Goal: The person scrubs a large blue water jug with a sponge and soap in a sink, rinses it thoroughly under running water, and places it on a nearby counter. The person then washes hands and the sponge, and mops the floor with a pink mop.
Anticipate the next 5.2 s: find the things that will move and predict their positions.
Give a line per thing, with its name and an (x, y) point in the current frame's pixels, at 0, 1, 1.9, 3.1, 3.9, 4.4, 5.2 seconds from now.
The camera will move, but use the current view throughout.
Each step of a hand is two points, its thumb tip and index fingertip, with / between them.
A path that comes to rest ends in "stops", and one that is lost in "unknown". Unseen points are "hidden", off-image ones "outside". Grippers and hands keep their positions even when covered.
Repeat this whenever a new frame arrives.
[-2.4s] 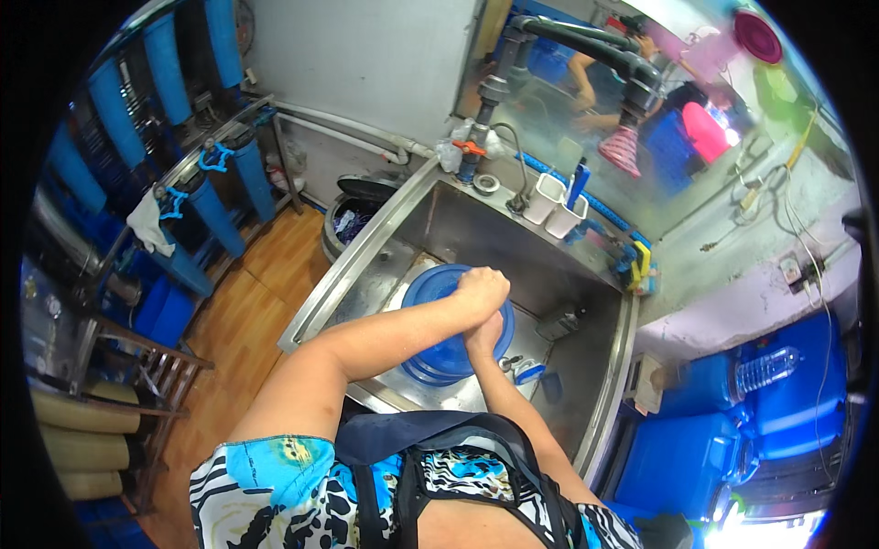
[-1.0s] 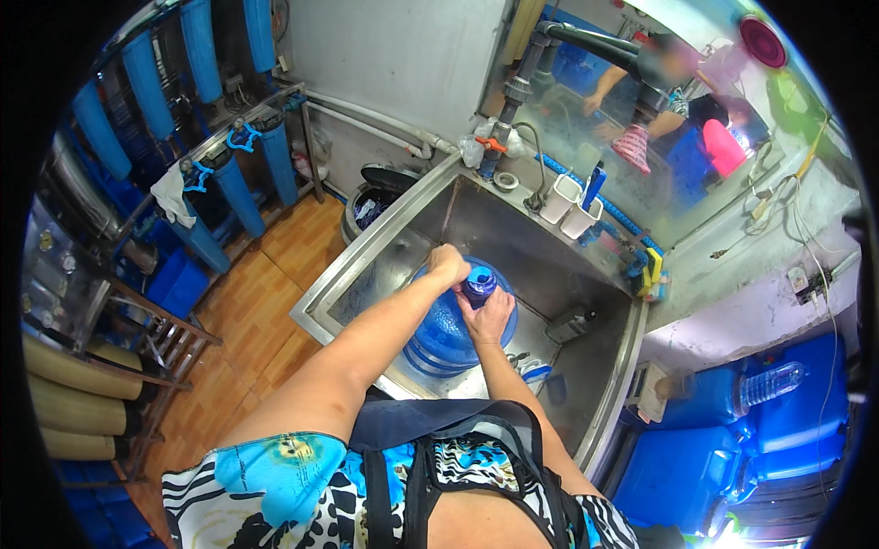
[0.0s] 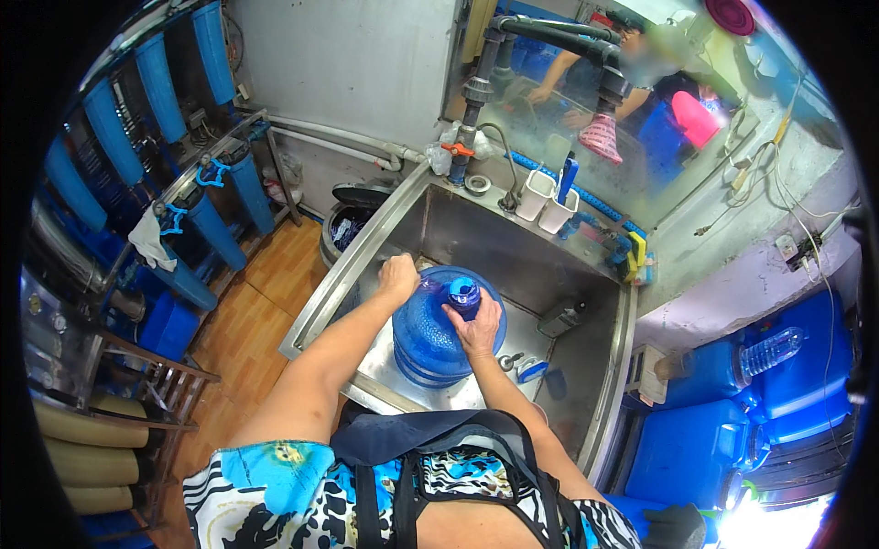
purple plastic seal wrapper: (463, 298) (401, 282) hidden hidden hidden hidden hidden
yellow and green sponge: hidden hidden (496, 386) hidden (566, 331) (574, 311) (531, 292)
left hand: (406, 266)/(407, 270) (394, 271)/(404, 271) (350, 219)/(349, 219) (480, 313)/(487, 303) (491, 297)/(492, 294) (490, 298)/(491, 294) (493, 297)/(497, 287)
right hand: (447, 306)/(478, 290) (404, 288)/(405, 252) (539, 312)/(546, 302) (503, 454)/(495, 448) (578, 331)/(574, 331) (583, 307)/(580, 317) (535, 299)/(535, 290)

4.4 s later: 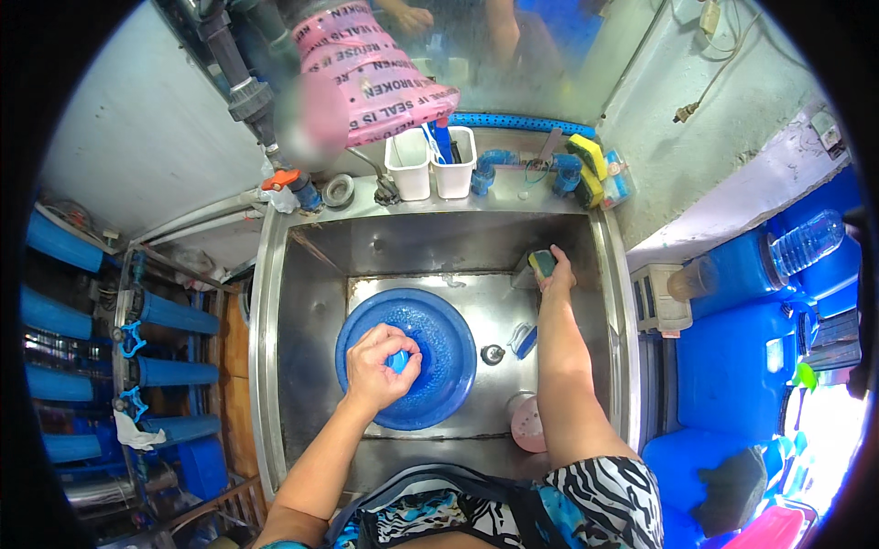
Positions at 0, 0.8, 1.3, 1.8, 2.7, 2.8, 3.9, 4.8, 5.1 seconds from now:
large blue water jug: (407, 358) (407, 353) (455, 345) (429, 331) (409, 357) (414, 354) (412, 378) (417, 334) (415, 340)
yellow and green sponge: (543, 262) (470, 298) (383, 377) (440, 376) (377, 398) (368, 397) (374, 365) hidden hidden
left hand: (415, 356)/(413, 353) (417, 356)/(413, 343) (508, 344)/(499, 325) (455, 300)/(452, 288) (425, 337)/(421, 323) (435, 337)/(431, 324) (419, 432)/(421, 427) (456, 301)/(448, 291) (458, 329)/(441, 317)
right hand: (552, 245)/(555, 255) (484, 290)/(479, 277) (380, 395)/(374, 391) (438, 397)/(423, 381) (387, 422)/(383, 416) (370, 417)/(367, 410) (401, 390)/(388, 383) (417, 396)/(401, 391) (459, 321)/(445, 313)

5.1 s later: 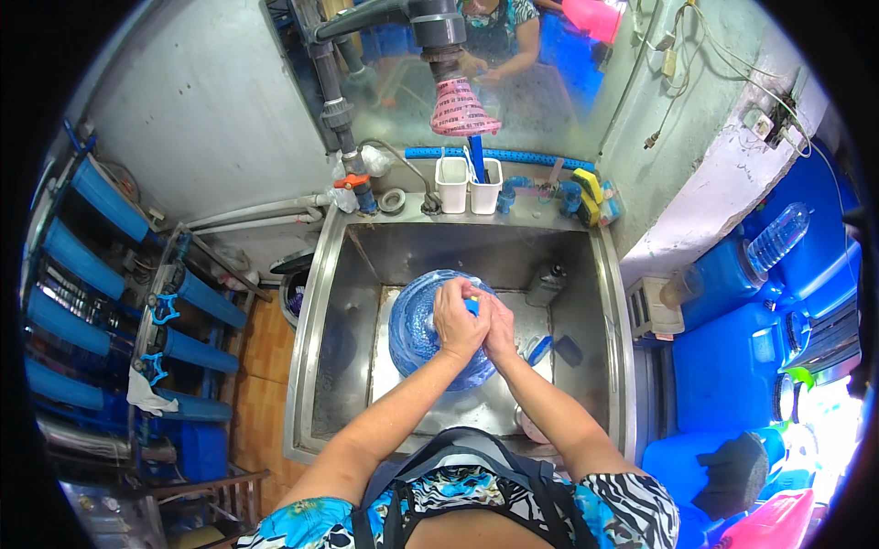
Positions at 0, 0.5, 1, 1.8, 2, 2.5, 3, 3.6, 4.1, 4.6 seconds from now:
large blue water jug: (442, 329) (435, 342) (415, 372) stops
yellow and green sponge: hidden (459, 312) (458, 319) (386, 356) (465, 306) (469, 306) (465, 311) (442, 316) (423, 320) (431, 327)
left hand: (484, 302)/(472, 289) (441, 355)/(434, 322) (356, 434)/(343, 406) (349, 434)/(338, 418) (349, 425)/(342, 406) (347, 427)/(338, 409) (348, 424)/(340, 405) (347, 408)/(345, 399) (351, 433)/(338, 411) (349, 428)/(341, 411)
right hand: (483, 303)/(472, 298) (459, 324)/(452, 310) (442, 334)/(438, 323) (387, 369)/(383, 360) (454, 315)/(452, 311) (452, 315)/(448, 308) (452, 319)/(450, 316) (453, 311)/(458, 312) (424, 340)/(419, 336) (430, 341)/(431, 339)

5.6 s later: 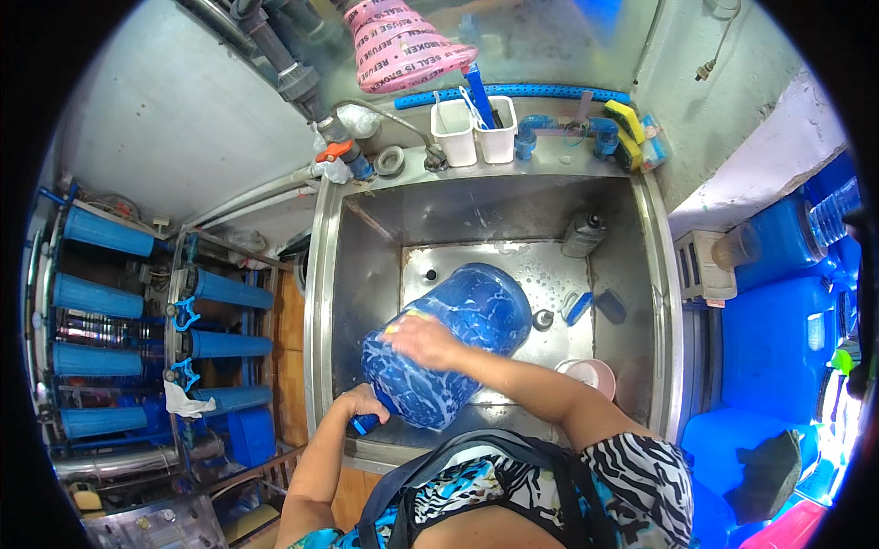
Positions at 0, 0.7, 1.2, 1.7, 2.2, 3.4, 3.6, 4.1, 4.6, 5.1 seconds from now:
large blue water jug: (446, 344) (448, 349) (447, 345) (442, 347) (441, 346) (413, 351) (423, 373) (409, 396) (411, 391) (420, 378)
yellow and green sponge: (401, 325) (403, 333) (405, 339) (452, 280) (498, 266) (538, 268) (529, 271) (505, 279) (478, 288) (537, 405)
left hand: (385, 420)/(378, 412) (372, 400)/(368, 387) (380, 419)/(372, 398) (380, 412)/(368, 392) (385, 414)/(367, 389) (329, 444)/(311, 412) (310, 443)/(293, 419) (294, 441)/(279, 423) (290, 433)/(276, 419) (294, 413)/(288, 400)
right hand: (407, 341)/(400, 335) (389, 317)/(387, 317) (397, 367)/(385, 360) (427, 297)/(430, 296) (485, 281)/(483, 270) (528, 272)/(522, 253) (532, 302)/(513, 298) (539, 356)/(519, 351) (489, 267)/(475, 277) (530, 353)/(513, 375)

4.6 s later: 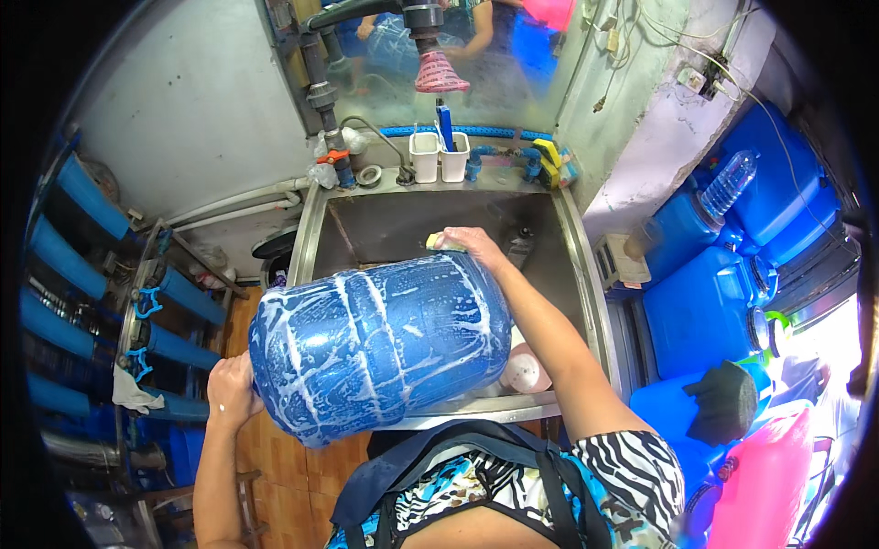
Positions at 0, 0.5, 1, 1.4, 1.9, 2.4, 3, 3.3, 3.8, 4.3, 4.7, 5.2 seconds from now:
large blue water jug: (380, 347) (389, 336) (405, 307) (425, 292) (428, 281) (428, 285) (428, 288) (430, 290) (435, 286) (434, 296) (410, 278) (444, 273)
yellow and green sponge: (444, 242) (488, 376) (519, 369) stops
left hand: (263, 382)/(254, 360) (271, 361)/(268, 344) (400, 288)/(399, 283) (431, 228)/(411, 221) (353, 166)/(345, 157) (442, 285)/(422, 242) (451, 273)/(422, 246) (450, 275)/(424, 246) (460, 240)/(450, 226) (445, 295)/(445, 287) (419, 262)/(416, 258) (481, 257)/(477, 249)
right hand: (449, 237)/(437, 248) (477, 334)/(464, 354) (491, 362)/(496, 328) (441, 325)/(449, 269) (466, 288)/(464, 261) (403, 239)/(419, 243) (412, 233)/(416, 240) (417, 234)/(424, 240) (411, 207)/(407, 220) (425, 250)/(424, 239) (413, 333)/(404, 306) (434, 316)/(424, 291)

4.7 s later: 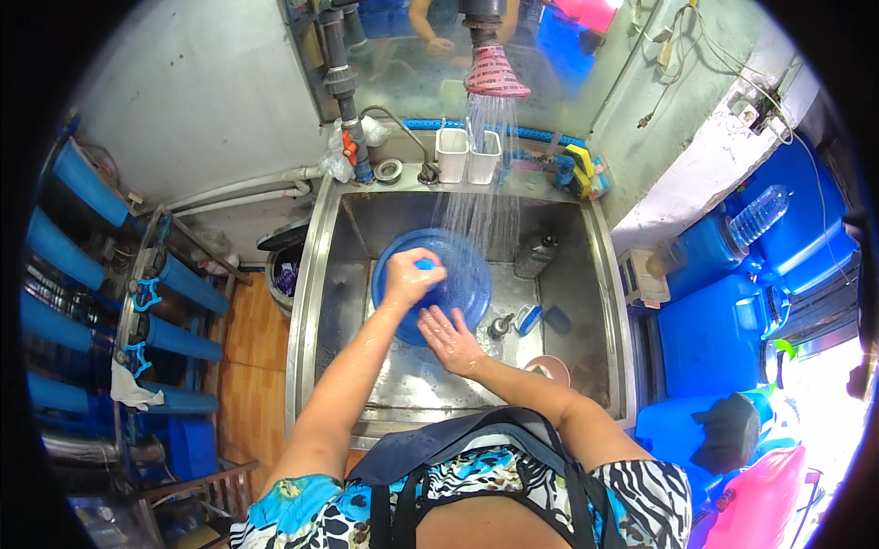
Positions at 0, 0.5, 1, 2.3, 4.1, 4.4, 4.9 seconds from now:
large blue water jug: (431, 288) (468, 285) (431, 320) (429, 320) (439, 292) (440, 292) (446, 288)
blue cap opener tool: (477, 129) (477, 129) (477, 129) (477, 129) (560, 82) (506, 201) (489, 275)
left hand: (442, 273)/(439, 268) (508, 270)/(505, 262) (409, 353)/(410, 339) (409, 397)/(403, 390) (485, 263)/(479, 242) (470, 244)/(458, 235) (429, 220)/(454, 226)
right hand: (430, 344)/(422, 316) (453, 326)/(443, 300) (428, 279)/(427, 260) (445, 258)/(441, 265) (541, 106)/(562, 82) (498, 166)/(522, 151) (486, 283)/(494, 239)

